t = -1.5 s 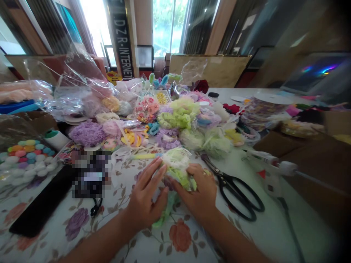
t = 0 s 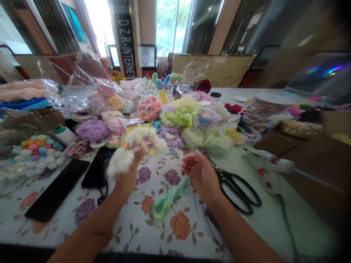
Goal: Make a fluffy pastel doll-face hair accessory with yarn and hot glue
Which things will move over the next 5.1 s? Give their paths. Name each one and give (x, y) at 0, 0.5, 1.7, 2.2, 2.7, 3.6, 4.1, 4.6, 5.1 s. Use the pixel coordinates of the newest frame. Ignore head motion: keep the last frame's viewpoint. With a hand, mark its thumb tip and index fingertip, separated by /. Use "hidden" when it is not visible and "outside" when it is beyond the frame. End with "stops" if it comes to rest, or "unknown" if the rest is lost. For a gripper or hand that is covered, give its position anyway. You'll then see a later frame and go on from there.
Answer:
doll face with fluffy pastel yarn hair: (165, 159) (160, 157) (155, 156) (157, 155) (167, 161) (174, 159) (168, 160) stops
right hand: (196, 150)/(185, 161) (171, 166)/(173, 156) (164, 168)/(172, 184) (182, 163)/(179, 149) (173, 163)/(172, 162) (181, 158)/(181, 157) (174, 165)/(174, 156) (172, 165)/(170, 159) (174, 163)/(174, 157)

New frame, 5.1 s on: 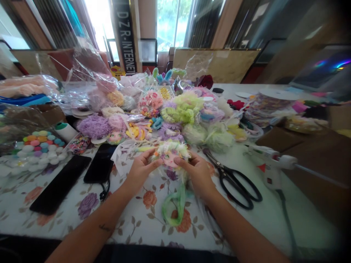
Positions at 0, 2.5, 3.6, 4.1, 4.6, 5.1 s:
doll face with fluffy pastel yarn hair: (170, 157) (139, 141) (161, 158) (161, 157) (159, 153) (158, 152)
green pastel chunky yarn strand: (175, 203) (174, 204) (193, 152) stops
left hand: (162, 159)/(159, 147) (136, 144)/(135, 141) (160, 159)/(155, 156) (162, 159)/(157, 154) (158, 155)/(154, 152) (157, 154)/(153, 152)
right hand: (175, 158)/(175, 153) (183, 217)/(178, 205) (186, 147)/(183, 146) (177, 157)/(171, 159) (172, 162)/(170, 170) (172, 167)/(177, 158)

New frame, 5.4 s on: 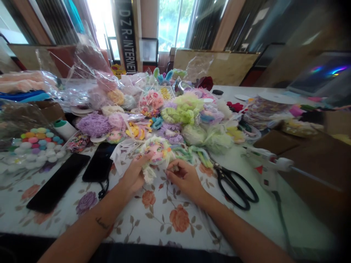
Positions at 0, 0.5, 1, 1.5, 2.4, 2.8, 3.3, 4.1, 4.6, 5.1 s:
doll face with fluffy pastel yarn hair: (156, 152) (149, 145) (166, 160) (161, 169) stops
left hand: (154, 152)/(152, 153) (146, 147)/(146, 145) (166, 164)/(163, 157) (159, 169)/(156, 154) (127, 202)/(132, 193) (128, 146)/(120, 153) (143, 126)/(139, 133) (169, 151)/(170, 157) (178, 154)/(174, 164) (180, 144)/(180, 151)
right hand: (166, 172)/(169, 171) (179, 162)/(184, 175) (171, 166)/(171, 158) (167, 172)/(170, 159) (195, 169)/(201, 174) (181, 150)/(184, 155) (180, 144)/(180, 150) (172, 153)/(168, 153) (179, 150)/(176, 154) (180, 147)/(178, 155)

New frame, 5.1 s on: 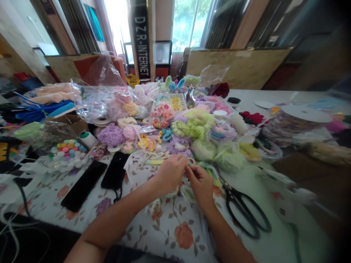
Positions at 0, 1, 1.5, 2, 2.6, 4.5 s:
left hand: (188, 164)/(187, 169) (188, 168)/(182, 177) (184, 164)/(178, 172) (184, 163)/(180, 172) (187, 167)/(185, 174) (164, 145)/(161, 147)

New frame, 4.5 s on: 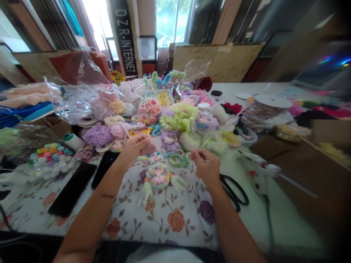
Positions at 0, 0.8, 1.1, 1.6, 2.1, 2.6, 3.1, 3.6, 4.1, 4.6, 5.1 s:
small clear bag of colorful charms: (149, 147) (159, 152) (157, 154) (163, 158) (160, 160) (159, 160) (145, 152) (148, 155) (142, 149) (141, 146) (147, 150)
left hand: (152, 139)/(150, 142) (161, 159)/(155, 146) (160, 161)/(154, 152) (158, 161)/(155, 154) (160, 162)/(157, 157) (159, 161)/(156, 160) (143, 150)/(139, 149) (145, 155)/(143, 153) (140, 149)/(136, 146) (139, 147)/(133, 144) (147, 151)/(141, 147)

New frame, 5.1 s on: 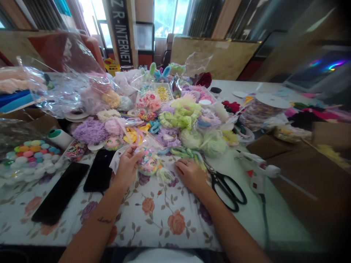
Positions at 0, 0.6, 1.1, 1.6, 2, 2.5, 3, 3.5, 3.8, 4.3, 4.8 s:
small clear bag of colorful charms: (146, 150) (147, 150) (152, 155) (157, 160) (158, 160) (160, 161) (159, 157) (159, 160) (162, 162) (163, 165) (161, 166)
left hand: (146, 152)/(139, 147) (146, 152)/(140, 147) (151, 156)/(147, 152) (157, 162)/(155, 154) (157, 162)/(154, 152) (157, 161)/(155, 154) (156, 159)/(152, 152) (158, 161)/(154, 153) (158, 162)/(155, 153) (160, 165)/(158, 158) (157, 163)/(155, 163)
right hand: (177, 166)/(173, 169) (175, 167)/(170, 164) (181, 162)/(178, 162) (176, 156)/(170, 155) (172, 154)/(170, 154) (176, 161)/(176, 152) (168, 160)/(173, 150) (168, 161)/(170, 158) (174, 162)/(167, 166) (167, 164)/(162, 166) (163, 162)/(161, 166)

